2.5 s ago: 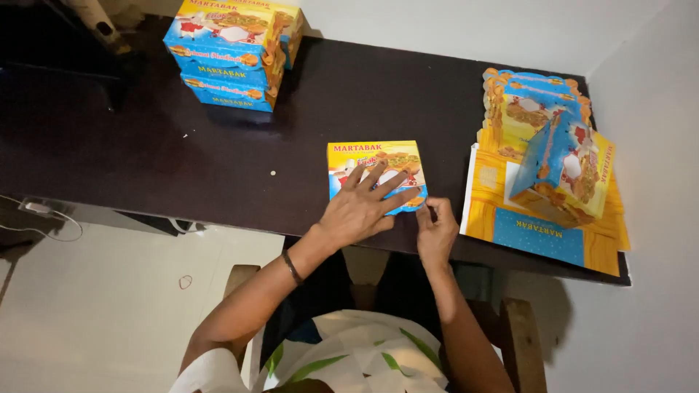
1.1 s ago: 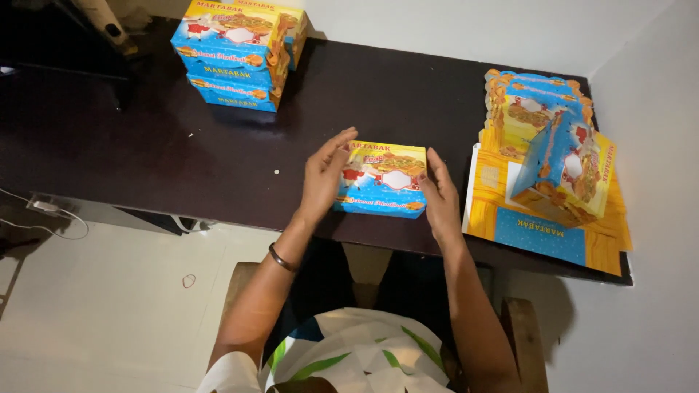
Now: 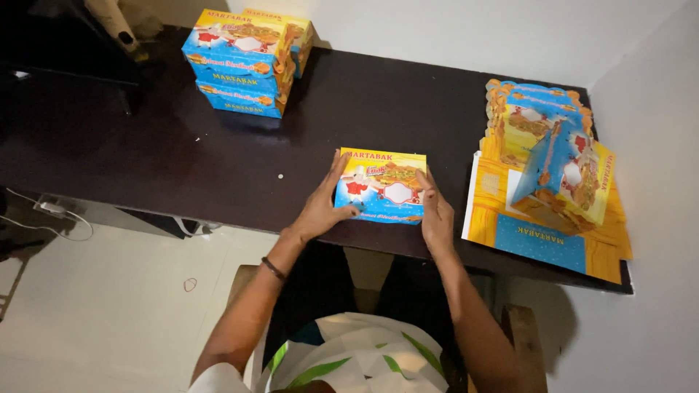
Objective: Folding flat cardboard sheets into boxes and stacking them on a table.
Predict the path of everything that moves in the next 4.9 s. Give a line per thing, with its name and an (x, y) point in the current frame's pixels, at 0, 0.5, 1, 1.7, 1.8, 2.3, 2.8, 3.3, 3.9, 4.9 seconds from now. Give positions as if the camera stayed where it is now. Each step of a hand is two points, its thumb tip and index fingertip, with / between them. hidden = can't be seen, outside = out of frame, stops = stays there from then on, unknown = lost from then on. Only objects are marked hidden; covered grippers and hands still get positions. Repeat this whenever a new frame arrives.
left hand: (365, 214)/(347, 154) (345, 208)/(348, 179) (346, 206)/(350, 178) (347, 185)/(357, 170) (348, 188)/(357, 172) (355, 209)/(352, 182) (353, 204)/(352, 180) (351, 207)/(351, 181) (336, 203)/(348, 175) (368, 177)/(360, 150)
right hand: (430, 190)/(420, 172) (406, 216)/(410, 185) (411, 215)/(408, 191) (426, 202)/(422, 176) (417, 207)/(419, 181) (407, 218)/(421, 182) (407, 212)/(422, 180) (405, 219)/(420, 184) (405, 217)/(420, 181) (408, 213)/(420, 182)

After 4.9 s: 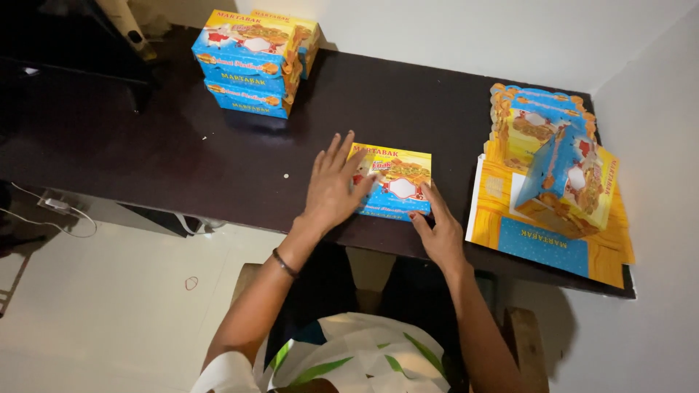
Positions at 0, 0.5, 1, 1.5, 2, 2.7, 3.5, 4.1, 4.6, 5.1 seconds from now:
yellow and blue martabak box: (388, 182) (387, 183) (387, 183) (386, 183) (387, 180) (387, 177) (387, 179) (386, 177) (378, 178) (352, 172)
left hand: (371, 179)/(365, 152) (366, 175)/(346, 145) (365, 173)/(343, 145) (361, 176)/(345, 151) (360, 174)/(352, 148) (356, 162)/(349, 132) (351, 206)/(357, 183) (346, 207)/(351, 186) (342, 205)/(345, 185) (319, 203)/(320, 183)
right hand: (411, 215)/(423, 185) (410, 213)/(420, 186) (438, 166)/(445, 143) (415, 172)/(429, 148) (427, 160)/(424, 150) (427, 162)/(428, 140) (429, 184)/(419, 162) (406, 215)/(405, 190) (404, 213)/(398, 193) (385, 201)/(381, 174)

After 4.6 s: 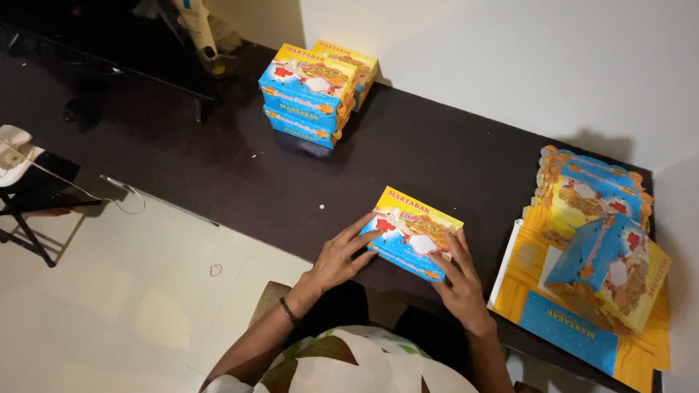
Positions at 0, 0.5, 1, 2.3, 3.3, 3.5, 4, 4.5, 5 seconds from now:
yellow and blue martabak box: (413, 234) (388, 224) (346, 211) (333, 197) stops
left hand: (373, 252)/(379, 233) (351, 246)/(355, 227) (315, 234)/(315, 217) (300, 223)/(302, 206) (306, 228)/(307, 206) (315, 226)/(322, 206) (314, 217)/(320, 207) stops
right hand: (432, 272)/(430, 254) (416, 257)/(417, 232) (377, 246)/(371, 218) (363, 232)/(356, 205) (365, 233)/(358, 211) (365, 234)/(359, 214) (360, 228)/(357, 213) (378, 230)/(381, 199) (370, 233)/(363, 218)

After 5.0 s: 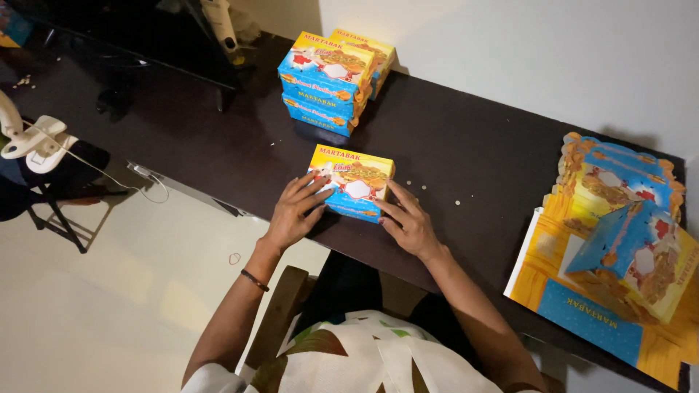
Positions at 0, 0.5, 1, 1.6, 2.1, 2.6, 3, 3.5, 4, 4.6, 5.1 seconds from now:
yellow and blue martabak box: (351, 182) (350, 181) (342, 181) (318, 178) (316, 177) (315, 176) (316, 175) (307, 157) (302, 136) stops
left hand: (325, 206)/(333, 192) (325, 203)/(323, 178) (317, 184)/(308, 163) (291, 169)/(286, 150) (292, 170)/(287, 152) (292, 170)/(287, 150) (291, 168)/(288, 149) (281, 156)/(270, 141) (276, 133)/(266, 121) (267, 134)/(256, 115) (259, 126)/(249, 112)
right hand: (382, 217)/(375, 202) (379, 215)/(373, 198) (368, 217)/(386, 182) (356, 195)/(362, 182) (355, 182)/(362, 172) (358, 183)/(366, 175) (345, 190)/(365, 168) (337, 169)/(351, 153) (318, 163)/(335, 144) (326, 162)/(340, 147) (341, 168)/(352, 151)

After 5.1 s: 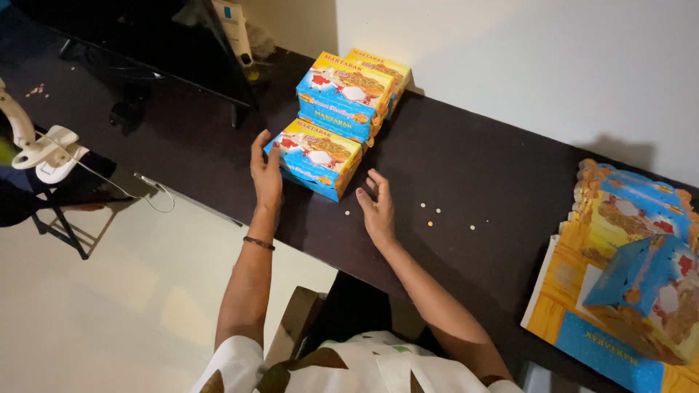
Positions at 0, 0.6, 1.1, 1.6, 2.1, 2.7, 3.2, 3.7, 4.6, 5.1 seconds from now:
left hand: (277, 145)/(268, 131) (269, 149)/(258, 135) (325, 192)/(321, 167) (308, 186)/(315, 164) (303, 180)/(310, 160) (311, 186)/(312, 170) (275, 166)/(272, 156) (275, 155)/(272, 152) (275, 154)/(275, 151) (287, 154)/(272, 135)
right hand: (359, 190)/(370, 172) (384, 203)/(395, 184) (390, 217)/(397, 198) (381, 219)/(384, 199) (374, 223)/(373, 205) (360, 214)/(359, 195) (336, 210)/(328, 180) (336, 210)/(326, 180) (325, 182)/(327, 178) (327, 184)/(327, 176)

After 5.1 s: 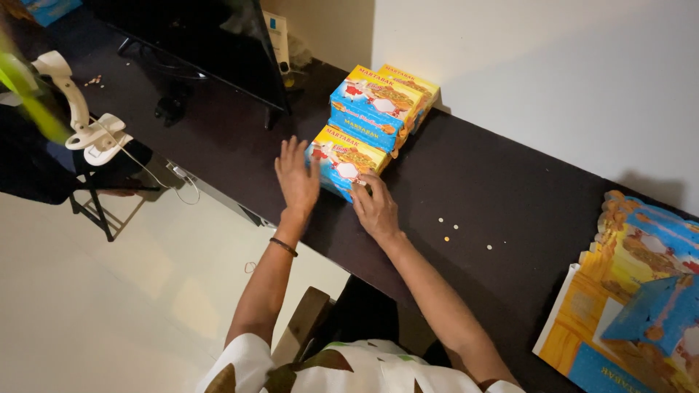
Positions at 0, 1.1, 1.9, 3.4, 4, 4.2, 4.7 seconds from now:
yellow and blue martabak box: (376, 106) (375, 106) (357, 108) (358, 110) stops
left hand: (317, 160)/(305, 142) (345, 169)/(328, 149) (345, 167)/(329, 145) (366, 194)/(351, 169) (312, 104)/(311, 103) (319, 101)/(318, 101) (329, 112)/(323, 106)
right hand: (353, 192)/(353, 185) (376, 141)/(395, 107) (374, 141)/(378, 117) (463, 202)/(476, 180) (414, 136)/(412, 129) (399, 129)/(403, 125) (400, 137)/(405, 130)

